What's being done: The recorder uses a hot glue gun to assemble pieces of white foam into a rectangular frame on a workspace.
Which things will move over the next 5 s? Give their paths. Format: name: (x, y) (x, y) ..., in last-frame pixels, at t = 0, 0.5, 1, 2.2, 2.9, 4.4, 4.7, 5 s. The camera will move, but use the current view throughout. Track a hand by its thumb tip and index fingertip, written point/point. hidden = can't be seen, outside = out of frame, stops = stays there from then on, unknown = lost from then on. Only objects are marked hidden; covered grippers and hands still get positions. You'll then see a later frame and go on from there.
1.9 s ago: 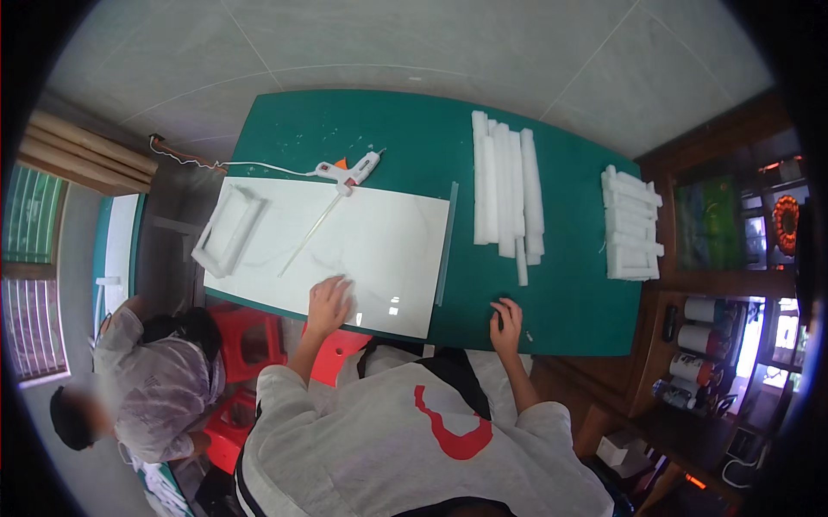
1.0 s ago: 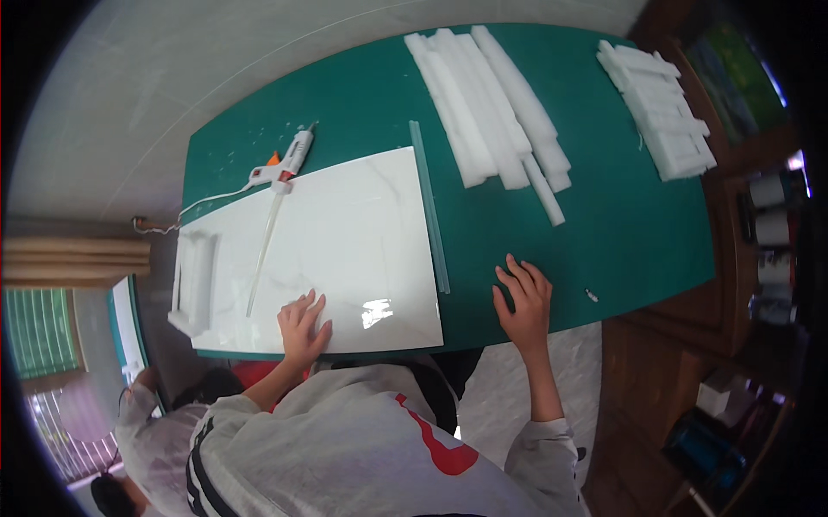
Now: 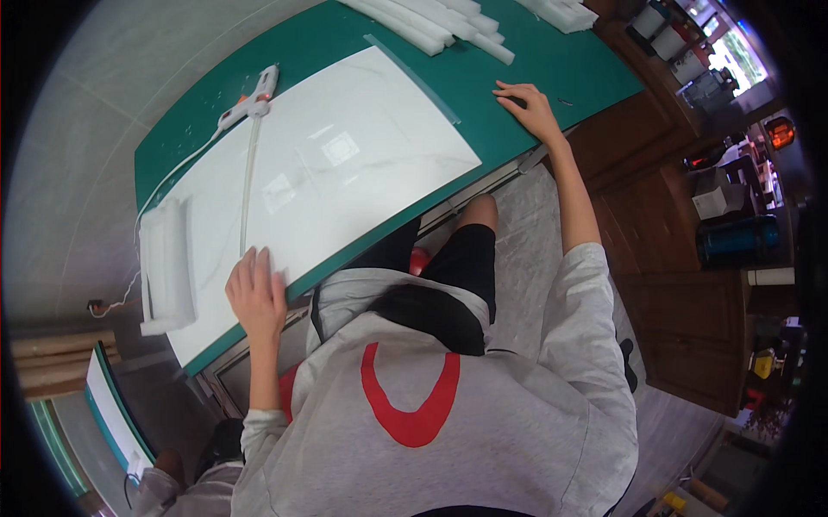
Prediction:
white hot glue gun: (256, 98) (256, 98) (256, 98) (256, 98) (256, 98) (136, 196) (144, 208) (159, 206)
small white foam frame: (167, 266) (167, 266) (167, 266) (189, 258) (334, 121) (271, 146) (270, 139) (271, 139)
left hand: (274, 275)/(261, 252) (285, 273)/(262, 253) (303, 279)/(277, 258) (173, 296)/(188, 296) (234, 176)/(217, 159) (157, 225)/(159, 210) (159, 232)/(167, 219) (172, 231)/(180, 223)
right hand: (500, 102)/(496, 92) (501, 98)/(498, 88) (522, 108)/(524, 84) (211, 240)/(219, 233) (404, 96)/(386, 89) (320, 92)/(322, 90) (317, 76)/(314, 78) (335, 68)/(327, 75)

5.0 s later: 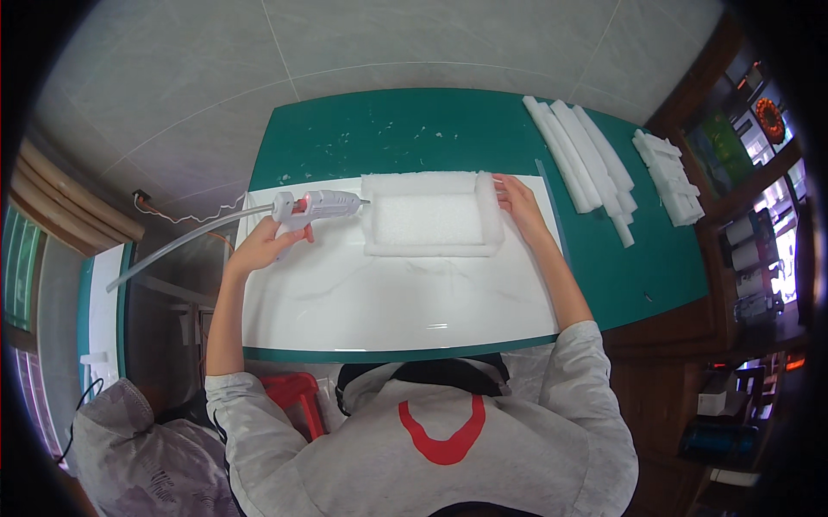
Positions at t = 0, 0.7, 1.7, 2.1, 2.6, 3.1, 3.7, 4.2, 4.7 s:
white hot glue gun: (308, 208) (313, 207) (313, 204) (308, 208) (304, 207) (308, 207) (297, 206) (413, 170) (450, 155)
white foam strip: hidden hidden (581, 153) (592, 140) (594, 132) (576, 138) (523, 175) (513, 168) (540, 181)
left hand: (300, 232)/(308, 227) (300, 234)/(304, 231) (300, 230)/(303, 229) (296, 233)/(301, 232) (293, 232)/(298, 231) (299, 232)/(302, 231) (290, 232)/(297, 224) (394, 190)/(391, 200) (430, 173)/(414, 186)
right hand: (504, 179)/(492, 176) (601, 181)/(605, 172) (596, 171)/(604, 161) (597, 171)/(611, 160) (609, 166)/(607, 156) (591, 172)/(591, 161) (537, 197)/(525, 207) (522, 188)/(506, 193) (549, 204)/(531, 209)

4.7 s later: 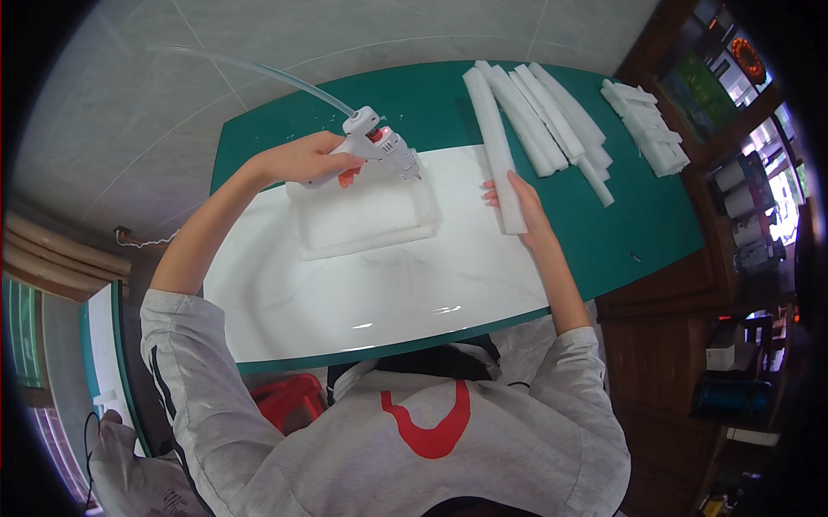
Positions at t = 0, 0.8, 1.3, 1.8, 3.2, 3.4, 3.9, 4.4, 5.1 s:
white hot glue gun: (375, 142) (341, 133) (229, 138) (264, 198) (261, 202) (261, 202) (261, 202) (261, 202) (270, 203)
white foam strip: (497, 149) (517, 124) (358, 183) (361, 195) (363, 194) (363, 196) (361, 193) (361, 197) (371, 190)
left hand: (362, 164)/(351, 181) (335, 155)/(332, 170) (225, 159)/(225, 144) (246, 222)/(253, 196) (296, 242)/(300, 210) (296, 242)/(301, 211) (294, 242)/(298, 210) (289, 249)/(298, 213) (246, 238)/(245, 206)
right hand: (509, 172)/(492, 180) (522, 171)/(516, 162) (446, 184)/(412, 174) (427, 187)/(395, 185) (445, 182)/(422, 178) (444, 183)/(421, 180) (450, 183)/(421, 179) (446, 185)/(419, 181) (459, 224)/(460, 202)

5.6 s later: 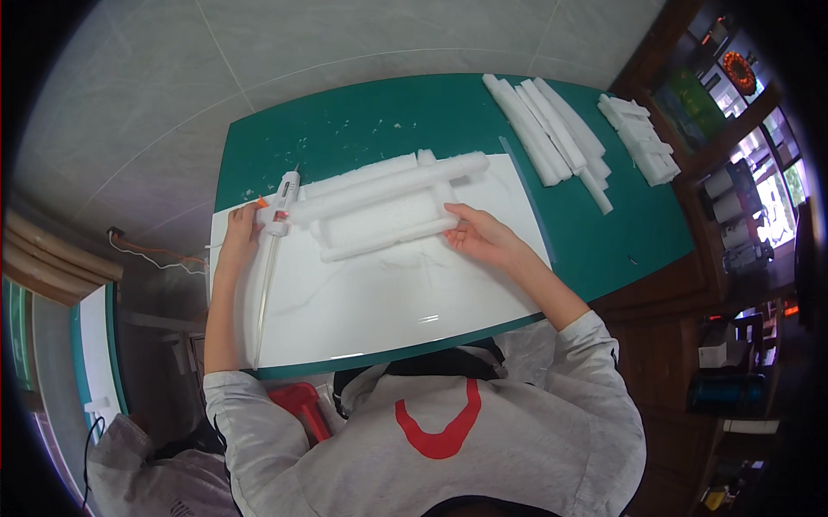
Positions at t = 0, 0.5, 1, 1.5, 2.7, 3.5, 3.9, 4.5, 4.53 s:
white hot glue gun: (279, 204) (266, 189) (350, 172) (363, 175) (395, 132) (383, 144) stops
small white foam frame: (379, 209) (421, 206) (669, 215) (659, 214) stops
white foam strip: (391, 187) (430, 184) (688, 214) (670, 205) stops
left hand: (258, 227)/(259, 207) (245, 215)/(247, 193) (317, 187)/(325, 167) (331, 190)/(340, 169) (373, 148)/(373, 134) (347, 159)/(348, 144) (377, 396)/(366, 399) (390, 396)/(388, 394) (389, 395)/(388, 396)
right hand: (447, 208)/(442, 211) (495, 196)/(480, 196) (688, 255)/(672, 249) (691, 244)/(676, 243) (617, 224)/(629, 213) (528, 335)/(526, 335) (489, 382)/(499, 381) (485, 389)/(495, 392) (485, 389)/(494, 393)

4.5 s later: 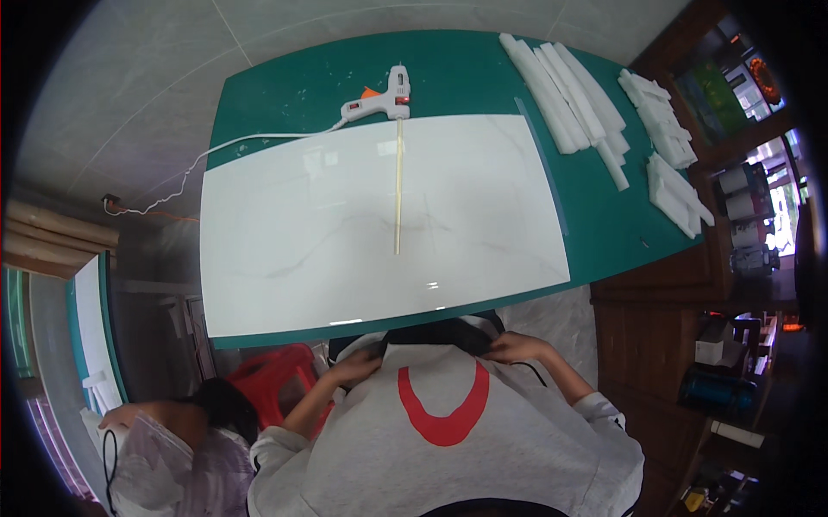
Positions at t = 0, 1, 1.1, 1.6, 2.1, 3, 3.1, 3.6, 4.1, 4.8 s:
white hot glue gun: (391, 97) (391, 97) (391, 97) (391, 97) (391, 97) (391, 97) (391, 97) (390, 95) (376, 93) (234, 98)
large white foam frame: hidden (245, 226) (245, 226) (245, 226) (245, 226) (390, 193) (444, 195) (514, 196) (499, 190) (409, 175)
left hand: (384, 359)/(383, 360) (401, 349)/(405, 339) (404, 350)/(409, 340) (395, 349)/(390, 340) (162, 274)/(158, 260) (303, 235)/(304, 210) (351, 219)/(360, 195) (371, 111)/(374, 85) (358, 110)/(365, 89) (228, 135)/(229, 100)
right hand: (484, 358)/(493, 363) (499, 371)/(513, 372) (502, 371)/(516, 372) (502, 362)/(513, 357) (389, 237)/(375, 222) (514, 202)/(504, 184) (554, 212)/(545, 194) (595, 228)/(588, 215) (568, 215)/(567, 198) (547, 127)/(554, 113)

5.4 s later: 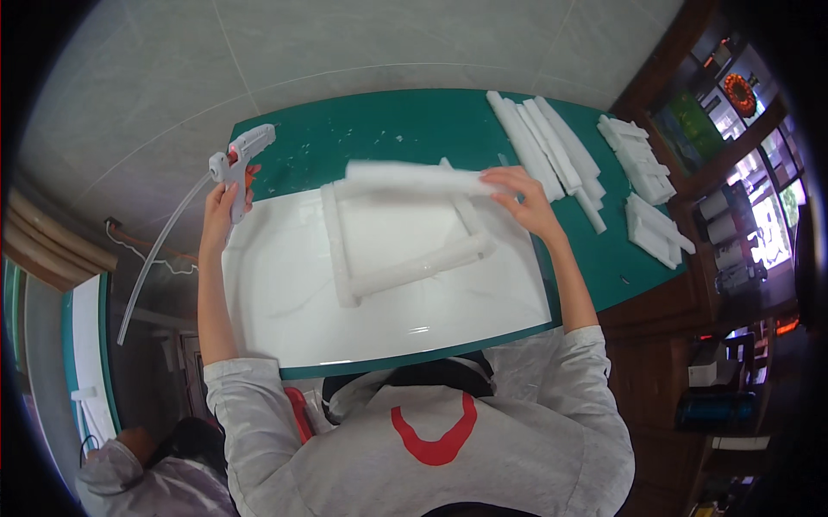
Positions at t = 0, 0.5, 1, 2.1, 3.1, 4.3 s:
white hot glue gun: (238, 158) (264, 180) (274, 187) (274, 231) (274, 235) (392, 162)
white foam strip: (427, 178) (406, 213) (503, 155) stops
long white foam strip: hidden hidden hidden (530, 162) hidden (546, 185)
left hand: (238, 185)/(248, 181) (265, 221)/(269, 200) (272, 223)/(277, 201) (265, 259)/(275, 258) (265, 263)/(272, 261) (375, 178)/(378, 188)
right hand: (497, 197)/(488, 179) (465, 209)/(454, 198) (526, 182)/(531, 173) (510, 227)/(496, 220) unknown

